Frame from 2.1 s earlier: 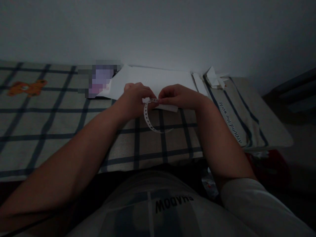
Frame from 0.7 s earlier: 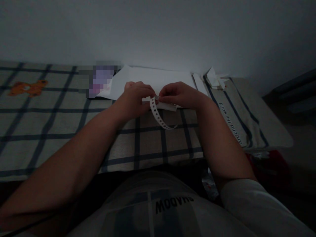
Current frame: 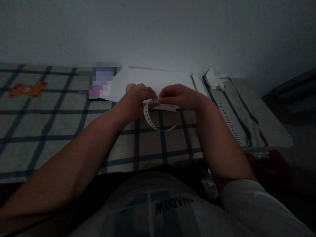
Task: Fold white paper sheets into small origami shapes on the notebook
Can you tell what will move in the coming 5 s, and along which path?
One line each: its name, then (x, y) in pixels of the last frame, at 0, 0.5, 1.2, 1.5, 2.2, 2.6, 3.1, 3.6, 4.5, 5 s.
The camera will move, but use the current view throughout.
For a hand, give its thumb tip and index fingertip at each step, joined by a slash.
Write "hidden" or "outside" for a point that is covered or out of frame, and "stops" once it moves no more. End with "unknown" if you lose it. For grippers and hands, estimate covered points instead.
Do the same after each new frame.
perforated white paper strip: (146, 113) (146, 113) (147, 112) (147, 112) (155, 108) (147, 112) (152, 110) (145, 113) (148, 111) (143, 113)

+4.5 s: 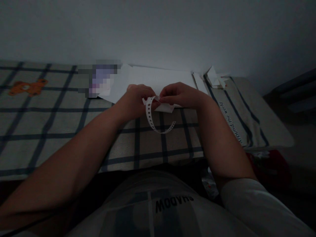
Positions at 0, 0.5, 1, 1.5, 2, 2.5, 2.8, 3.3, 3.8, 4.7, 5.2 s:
perforated white paper strip: (149, 109) (143, 112) (144, 110) (143, 109) (140, 108) (142, 109) (143, 109) (144, 109) (140, 108) stops

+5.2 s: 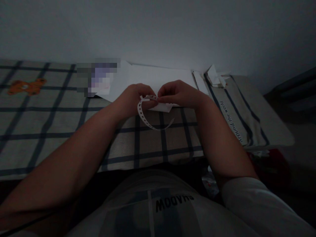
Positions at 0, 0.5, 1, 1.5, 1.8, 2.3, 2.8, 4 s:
perforated white paper strip: (140, 106) (141, 104) (138, 105) (139, 103) (138, 103) (135, 106) (134, 105) (148, 89)
white loose-leaf paper sheet: (147, 84) (146, 83) (146, 84) (147, 84) (146, 84) (147, 83) (147, 83) (138, 86)
left hand: (156, 103)/(154, 102) (155, 102)/(154, 102) (158, 103)/(154, 102) (156, 103)/(154, 101) (157, 102)/(155, 101) (159, 102)/(155, 101) (160, 101)/(155, 101) (166, 107)/(164, 108)
right hand: (157, 101)/(158, 101) (157, 100)/(158, 101) (157, 100)/(158, 101) (158, 100)/(159, 102) (157, 99)/(159, 100) (157, 100)/(159, 101) (157, 98)/(159, 99) (163, 76)/(168, 81)

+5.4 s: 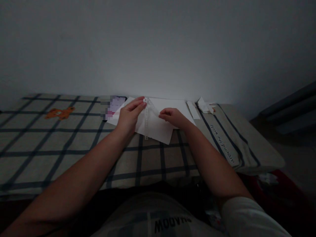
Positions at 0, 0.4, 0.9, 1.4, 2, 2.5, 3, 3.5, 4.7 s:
perforated white paper strip: (147, 109) (148, 115) (152, 126) (153, 125) (156, 122) (158, 119) (160, 116) (161, 116) (158, 119)
left hand: (148, 103)/(146, 102) (150, 106)/(145, 107) (158, 116)/(150, 112) (158, 116)/(152, 113) (158, 118)/(155, 112) (158, 121)/(156, 111) (157, 121)/(158, 111) (158, 117)/(158, 112) (159, 118)/(158, 117)
right hand: (158, 117)/(160, 118) (153, 124)/(155, 128) (156, 113)/(157, 115) (156, 112)/(158, 113) (159, 108)/(161, 112) (165, 103)/(167, 107) (169, 101)/(170, 108) (166, 102)/(168, 111) (163, 105)/(164, 111)

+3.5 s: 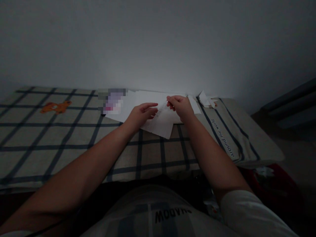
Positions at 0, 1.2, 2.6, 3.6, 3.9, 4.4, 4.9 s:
left hand: (158, 111)/(158, 106) (159, 112)/(157, 111) (157, 111)/(158, 108) (158, 112)/(157, 115) (159, 113)/(158, 117) (158, 112)/(156, 113) (157, 114)/(156, 117)
right hand: (166, 96)/(168, 105) (163, 99)/(164, 105) (171, 91)/(172, 102) (165, 97)/(168, 105) (166, 95)/(169, 105) (164, 94)/(167, 102) (164, 97)/(165, 100)

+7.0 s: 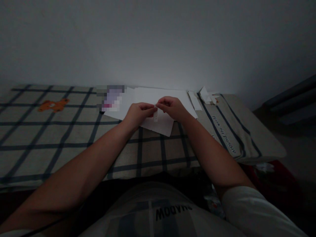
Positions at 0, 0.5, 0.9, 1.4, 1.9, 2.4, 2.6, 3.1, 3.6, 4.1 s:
perforated white paper strip: (156, 114) (157, 114) (157, 108) (152, 106) (152, 107) (155, 110) (155, 110) (154, 107) (153, 107) (154, 105)
left hand: (158, 109)/(156, 109) (158, 109)/(157, 111) (157, 110)/(156, 113) (152, 103)/(151, 106) (154, 104)/(152, 106) stops

